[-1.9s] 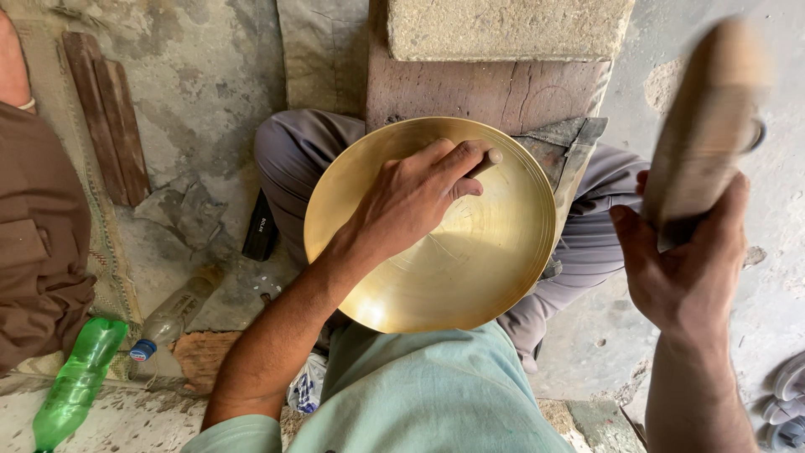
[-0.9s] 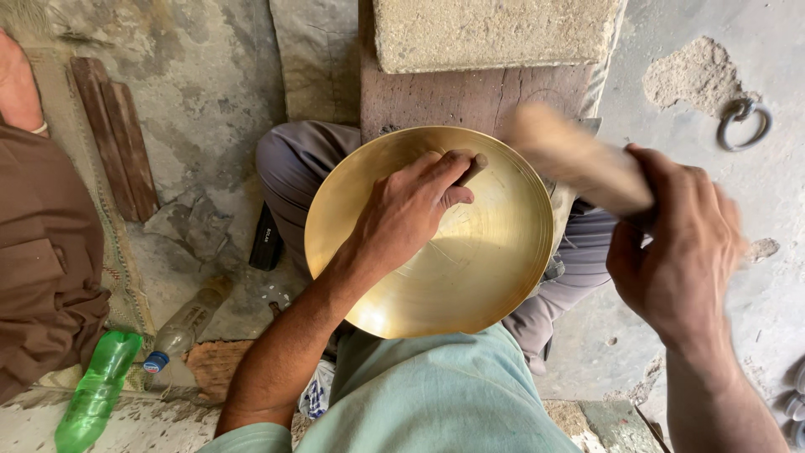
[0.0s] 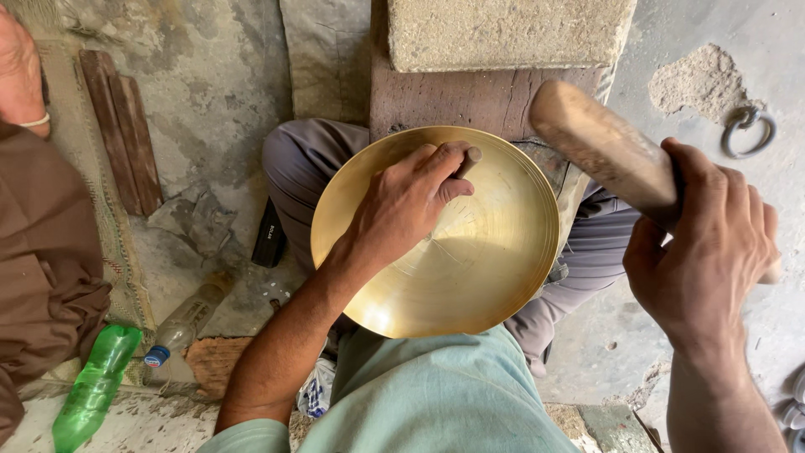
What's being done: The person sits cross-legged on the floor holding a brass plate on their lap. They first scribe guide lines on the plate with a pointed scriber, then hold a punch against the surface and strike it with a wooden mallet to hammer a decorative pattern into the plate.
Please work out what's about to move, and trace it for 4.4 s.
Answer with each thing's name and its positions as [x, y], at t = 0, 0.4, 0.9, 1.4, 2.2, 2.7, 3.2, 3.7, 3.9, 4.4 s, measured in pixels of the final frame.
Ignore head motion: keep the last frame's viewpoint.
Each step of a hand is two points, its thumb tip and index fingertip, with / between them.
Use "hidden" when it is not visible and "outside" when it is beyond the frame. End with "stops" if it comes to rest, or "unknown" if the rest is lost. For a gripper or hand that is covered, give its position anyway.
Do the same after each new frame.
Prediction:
metal punch: [464, 164] [464, 165] [459, 169] [426, 157] [447, 160] [441, 165] [447, 167] [383, 182] [407, 174] [482, 175]
wooden mallet stick: [648, 180] [625, 168] [637, 155] [617, 167] [608, 152] [613, 148] [600, 166] [558, 232] [545, 264] [648, 208]
left hand: [470, 188]/[468, 154] [466, 186]/[465, 154] [464, 193]/[462, 161] [443, 177]/[425, 155] [454, 184]/[445, 154] [458, 187]/[444, 157] [457, 193]/[445, 162] [407, 198]/[390, 182] [426, 192]/[410, 174] [485, 199]/[485, 162]
right hand: [657, 202]/[690, 149] [632, 180]/[648, 133] [625, 185]/[668, 130] [646, 199]/[658, 149] [624, 152]/[635, 114] [614, 165]/[627, 121] [626, 182]/[643, 126] [540, 246]/[577, 223] [527, 282]/[563, 260] [614, 253]/[669, 201]

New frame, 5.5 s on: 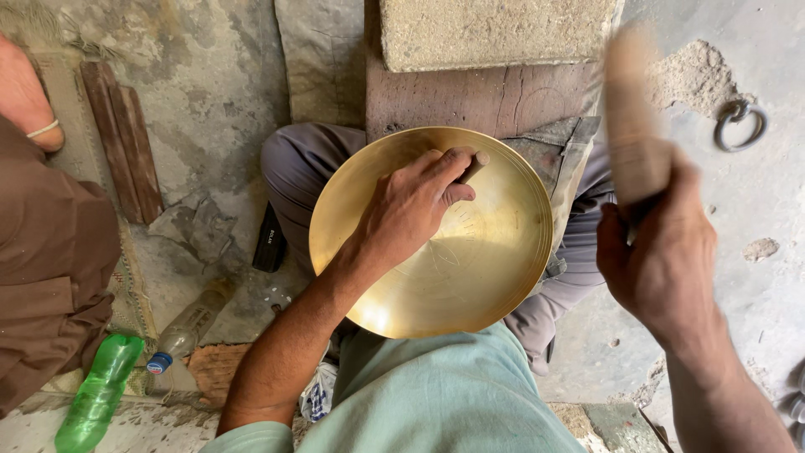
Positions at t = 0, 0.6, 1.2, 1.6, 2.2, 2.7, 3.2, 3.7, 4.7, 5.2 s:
metal punch: [470, 169] [458, 172] [474, 166] [459, 162] [454, 175] [429, 156] [443, 171] [438, 160] [421, 170] [421, 164]
wooden mallet stick: [639, 157] [606, 196] [660, 152] [602, 169] [603, 188] [619, 171] [595, 161] [595, 148] [578, 147] [571, 138]
left hand: [470, 191]/[470, 160] [467, 194]/[459, 169] [467, 188]/[472, 155] [465, 187]/[459, 152] [462, 193]/[456, 165] [444, 180]/[429, 150] [449, 186]/[444, 159] [449, 185]/[432, 158] [433, 184]/[420, 166] [435, 184]/[417, 160]
right hand: [617, 197]/[655, 149] [629, 216]/[635, 159] [610, 205]/[671, 163] [623, 183]/[627, 126] [623, 197]/[619, 154] [643, 205]/[655, 146] [623, 148]/[610, 123] [615, 158]/[607, 103] [598, 129]/[578, 105] [598, 133]/[575, 107]

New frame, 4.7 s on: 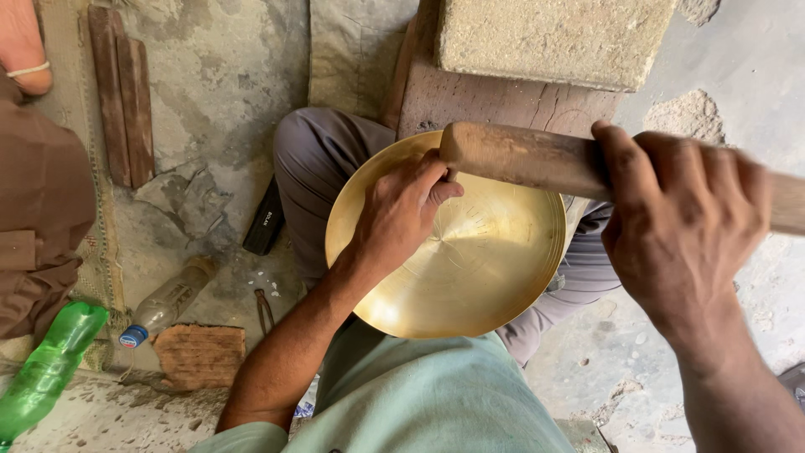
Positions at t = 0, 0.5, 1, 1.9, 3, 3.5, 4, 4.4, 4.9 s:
metal punch: [449, 174] [450, 167] [420, 164] [526, 190] [518, 193] [509, 201] [509, 181] [512, 184] [506, 188]
wooden mallet stick: [610, 172] [603, 164] [575, 211] [653, 235] [669, 220] [622, 254] [649, 227] [656, 212] [668, 208]
left hand: [459, 188]/[449, 169] [461, 189]/[446, 163] [442, 179]/[427, 167] [515, 215]/[542, 173] [506, 214]/[521, 178] [508, 218]/[510, 193] [506, 207]/[514, 166] [500, 203]/[517, 173] [497, 208]/[511, 175]
right hand: [629, 159]/[619, 133] [628, 162]/[612, 135] [565, 230]/[590, 181] [613, 267]/[661, 233] [632, 247]/[657, 206] [623, 265]/[647, 232] [629, 246]/[673, 212] [625, 225]/[657, 193] [626, 233]/[660, 206]

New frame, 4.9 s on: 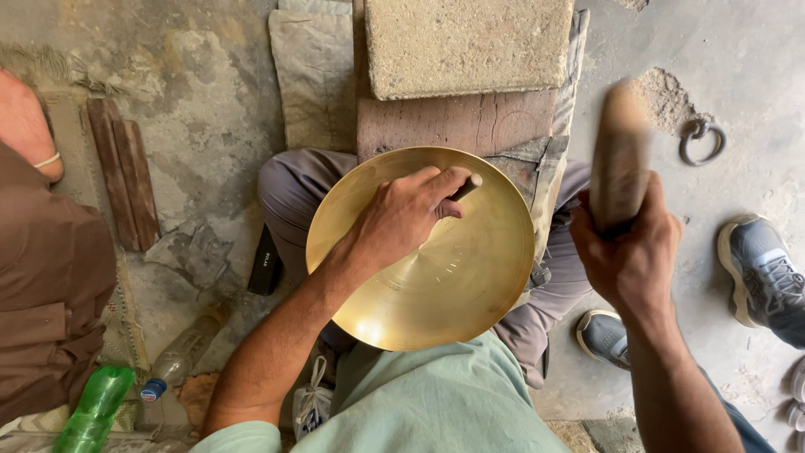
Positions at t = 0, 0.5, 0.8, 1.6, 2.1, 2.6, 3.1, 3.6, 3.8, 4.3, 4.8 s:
round brass plate: [420, 249] [420, 249] [420, 249] [420, 249] [420, 249] [420, 249] [420, 249] [420, 249] [420, 249] [427, 244] [451, 243]
metal punch: [464, 189] [441, 174] [452, 179] [446, 180] [443, 191] [424, 172] [437, 178] [432, 181] [430, 178] [444, 161] [492, 170]
wooden mallet stick: [619, 180] [590, 204] [598, 201] [569, 179] [578, 199] [592, 182] [572, 171] [572, 171] [569, 168] [556, 205] [599, 240]
left hand: [460, 208]/[466, 176] [452, 197]/[443, 164] [456, 199]/[451, 169] [452, 200]/[444, 170] [451, 207]/[443, 185] [441, 196]/[424, 161] [443, 197]/[436, 171] [442, 199]/[424, 180] [441, 199]/[430, 171] [455, 188]/[439, 166] [497, 200]/[480, 174]
right hand: [587, 211]/[612, 180] [592, 225]/[609, 178] [601, 208]/[611, 171] [580, 189]/[584, 157] [579, 198]/[585, 158] [593, 199]/[608, 158] [581, 173]/[586, 135] [581, 171]/[574, 126] [574, 167]/[567, 134] [529, 225]/[559, 201] [561, 265]/[591, 254]

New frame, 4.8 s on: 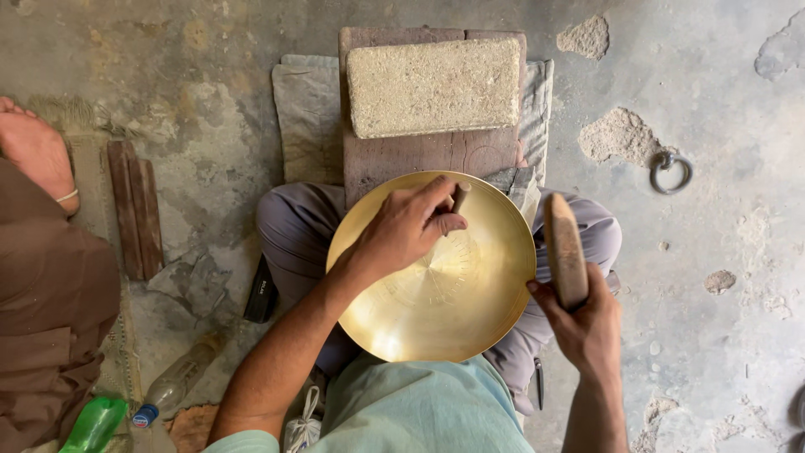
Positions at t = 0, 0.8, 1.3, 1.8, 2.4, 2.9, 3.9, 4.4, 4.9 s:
metal punch: [459, 198] [474, 212] [471, 202] [469, 203] [461, 206] [458, 205] [448, 197] [447, 201] [431, 197]
wooden mallet stick: [567, 262] [583, 223] [595, 223] [584, 209] [584, 228] [583, 235] [580, 204] [572, 196] [580, 201]
left hand: [465, 224]/[449, 201] [473, 232]/[468, 210] [472, 224]/[468, 198] [468, 218]/[465, 199] [464, 219]/[459, 199] [465, 221]/[455, 202] [453, 219]/[452, 188] [451, 221]/[450, 190] [445, 217]/[429, 190]
right hand: [534, 286]/[561, 275] [589, 250]/[595, 213] [603, 240]/[614, 205] [578, 225]/[590, 189] [584, 236]/[584, 196] [584, 244]/[585, 206] [578, 213]/[578, 170] [573, 218]/[580, 171] [586, 223]/[594, 172]

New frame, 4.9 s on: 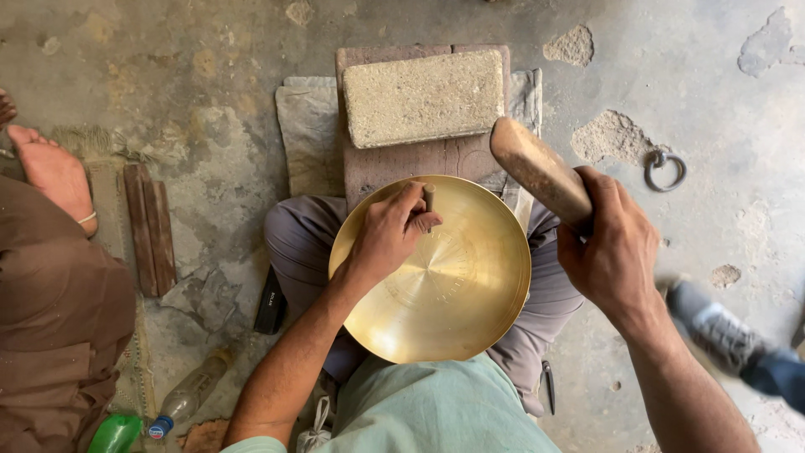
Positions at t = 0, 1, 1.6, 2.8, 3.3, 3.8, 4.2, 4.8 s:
metal punch: [428, 201] [428, 203] [431, 205] [473, 213] [468, 215] [463, 219] [448, 204] [455, 213]
wooden mallet stick: [566, 196] [567, 194] [549, 204] [585, 233] [585, 229] [580, 232] [573, 220] [578, 216]
left hand: [441, 219]/[425, 195] [442, 219]/[425, 199] [443, 221]/[425, 203] [475, 229]/[481, 194] [470, 230]/[471, 204] [465, 231]/[458, 214] [456, 222]/[449, 193] [453, 222]/[456, 206]
right hand: [574, 217]/[577, 168] [555, 188]/[546, 157] [557, 210]/[541, 180] [575, 269]/[607, 223] [588, 242]/[588, 197] [585, 243]/[586, 198] [585, 245]/[588, 199] [580, 222]/[577, 180]

